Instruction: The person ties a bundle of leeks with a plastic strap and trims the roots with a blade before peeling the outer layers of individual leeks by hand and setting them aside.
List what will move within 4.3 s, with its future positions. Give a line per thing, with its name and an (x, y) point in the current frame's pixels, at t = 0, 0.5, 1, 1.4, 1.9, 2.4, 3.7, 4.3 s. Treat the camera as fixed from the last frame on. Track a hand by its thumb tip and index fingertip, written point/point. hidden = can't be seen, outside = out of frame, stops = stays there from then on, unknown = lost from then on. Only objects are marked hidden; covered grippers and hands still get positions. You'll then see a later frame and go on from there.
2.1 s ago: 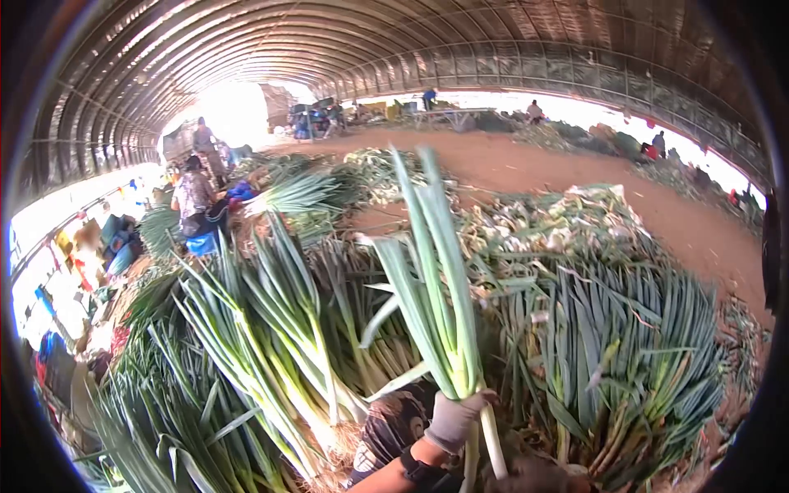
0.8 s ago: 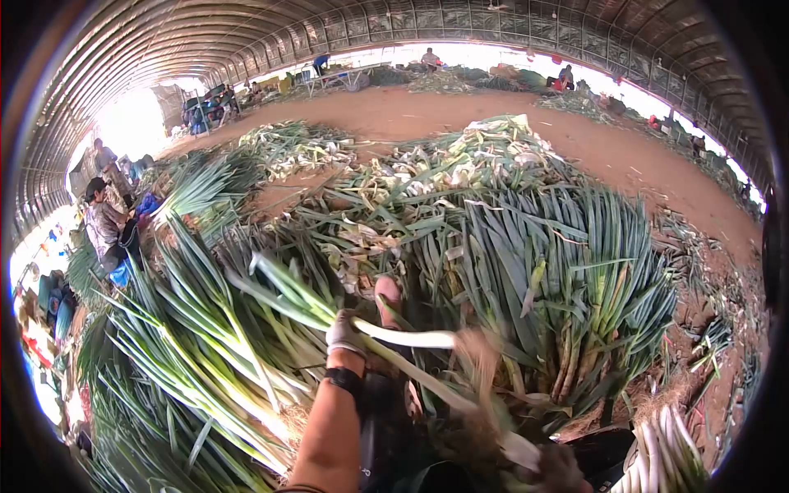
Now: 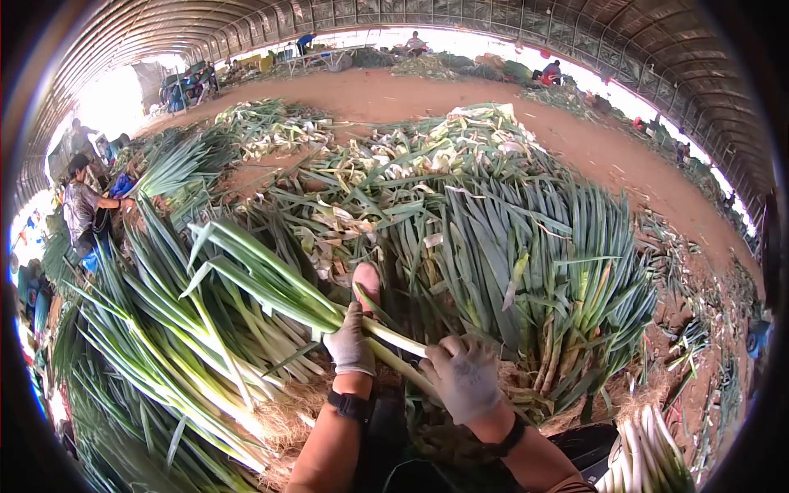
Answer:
pair of peeled leeks: (335, 318) (337, 309) (338, 305) (332, 311) (182, 322) (76, 437) (126, 426) (134, 436)
slender peeled leek: hidden hidden hidden hidden hidden (183, 325) (179, 323) (188, 277)
left hand: (356, 303)/(355, 308) (366, 301)/(363, 306) (373, 302)/(367, 303) (363, 305)/(361, 307) (219, 332)/(223, 308) (94, 430)/(92, 430) (157, 433)/(151, 430) (164, 440)/(156, 437)
right hand: (429, 368)/(436, 354) (430, 361)/(441, 356) (449, 372)/(449, 366) (568, 383)/(575, 387) (518, 398)/(525, 393) (244, 360)/(267, 353) (237, 371)/(250, 361) (231, 334)/(234, 325)

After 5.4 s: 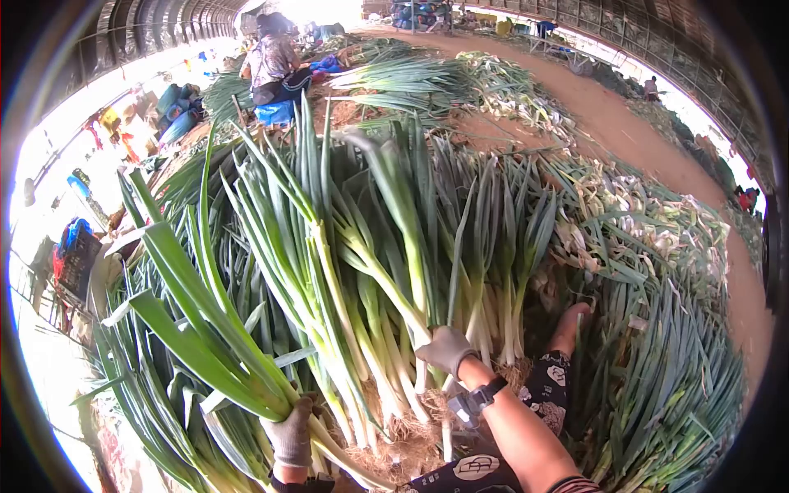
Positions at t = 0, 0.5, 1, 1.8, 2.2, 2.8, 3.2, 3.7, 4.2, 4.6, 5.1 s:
pair of peeled leeks: (265, 392) (337, 337) (347, 343) (416, 278) (425, 296) stops
two thin peeled leeks: (392, 286) (413, 314) (468, 290) (477, 286) (479, 290) (479, 290) (479, 290) (479, 290) (479, 290) hidden hidden
small bunch of peeled leeks: hidden hidden hidden hidden (322, 322) (300, 342) (287, 355) (448, 296) (471, 287) (498, 264) (493, 289)
left hand: (309, 400)/(295, 386) (381, 358)/(369, 346) (399, 360)/(382, 336) (432, 301)/(400, 287) (352, 354)/(342, 343) (323, 383)/(322, 374) (319, 404)/(315, 379) (386, 359)/(394, 352) (425, 353)/(393, 330) (456, 347)/(442, 357) (382, 335)/(366, 319)
right hand: (418, 351)/(428, 348) (414, 357)/(406, 356) (477, 353)/(477, 337) (453, 335)/(468, 314) (464, 340)/(469, 330) (390, 393)/(390, 376) (372, 418)/(388, 383) (449, 405)/(445, 392) (482, 413)/(479, 390) (506, 315)/(506, 310) (491, 315)/(504, 317)

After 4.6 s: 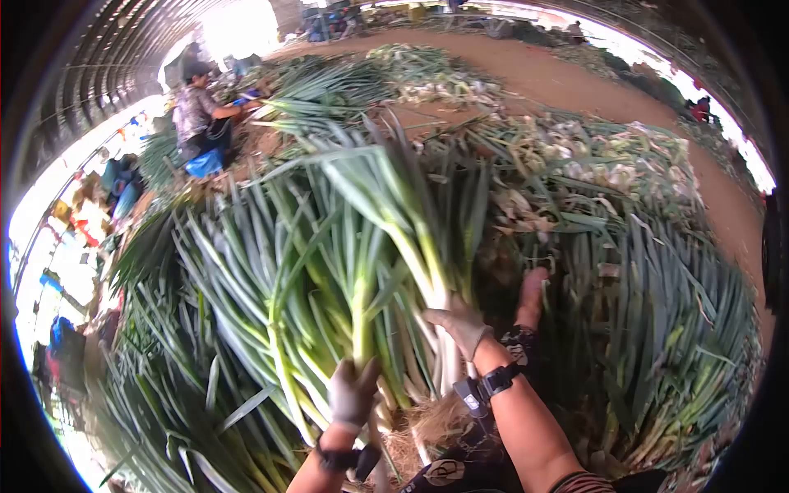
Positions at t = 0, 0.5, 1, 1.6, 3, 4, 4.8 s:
small bunch of peeled leeks: (422, 259) (434, 282) (443, 262) stops
thick peeled leek: hidden (312, 347) (308, 359) (346, 300) (415, 277) hidden hidden
long-leaved peeled leek: (276, 333) (277, 338) (222, 364) (245, 354) (376, 301) hidden hidden
handful of leek leaf scraps: hidden hidden hidden hidden hidden (572, 416) (555, 397)
left hand: (380, 361)/(371, 373) (314, 363)/(292, 351) (260, 385)/(258, 391) (300, 373)/(268, 366) (405, 337)/(384, 335) (454, 300)/(420, 267) (589, 352)/(583, 344)
right hand: (426, 315)/(433, 308) (427, 314)/(446, 310) (346, 398)/(347, 382) (393, 385)/(393, 380) (433, 339)/(443, 329) (583, 422)/(585, 417) (556, 373)/(579, 357)

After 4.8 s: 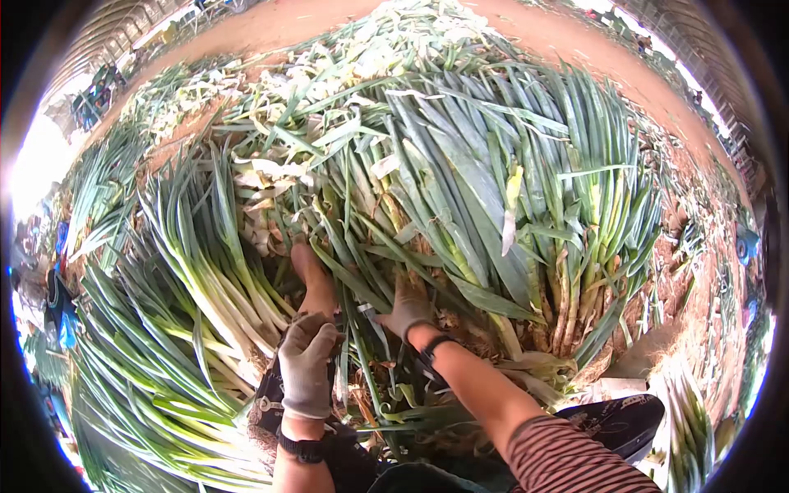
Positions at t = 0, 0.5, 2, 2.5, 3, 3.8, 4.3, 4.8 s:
large unpeeled leek: (401, 234) (401, 234) (414, 237) (409, 272) (462, 244) (470, 272) (387, 298) (306, 331)
handful of leek leaf scraps: (401, 339) (421, 410) hidden hidden hidden hidden hidden hidden
left hand: (321, 326)/(320, 312) (288, 333)/(297, 325) (461, 445)/(460, 423) (463, 465)/(467, 455) (512, 475)/(514, 474) (458, 435)/(443, 410) (452, 420)/(446, 403) (366, 430)/(367, 398)
right hand: (382, 315)/(399, 282) (438, 434)/(441, 423) (457, 458)/(473, 425) (538, 443)/(547, 420) (495, 438)/(488, 395) (516, 448)/(513, 418) (466, 453)/(471, 426) (527, 431)/(551, 390)

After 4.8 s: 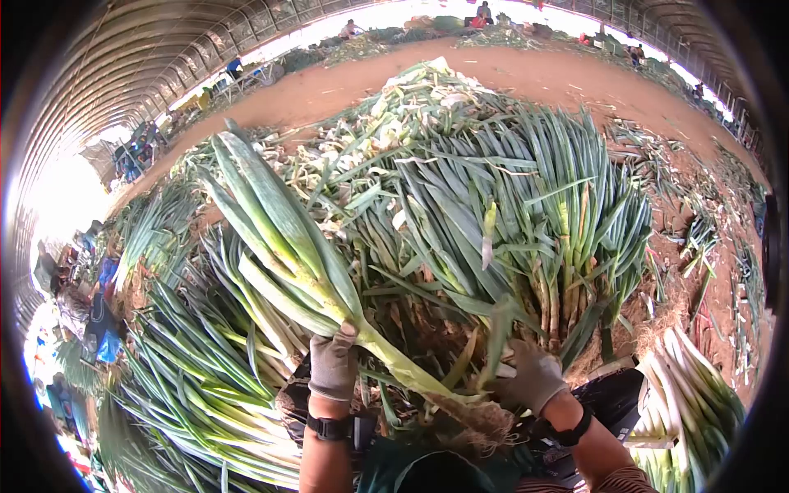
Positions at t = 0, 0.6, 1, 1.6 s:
large unpeeled leek: (333, 308) (329, 256) (357, 249) (363, 215)
pale outer leek leaf: (284, 302) (281, 310) (407, 336) hidden
left hand: (351, 323)/(357, 316) (362, 304)/(359, 304) (484, 415)/(484, 406) (399, 300)/(414, 301)
right hand: (490, 382)/(509, 349) (460, 382)/(477, 365) (464, 367)/(481, 355) (457, 403)/(446, 387)

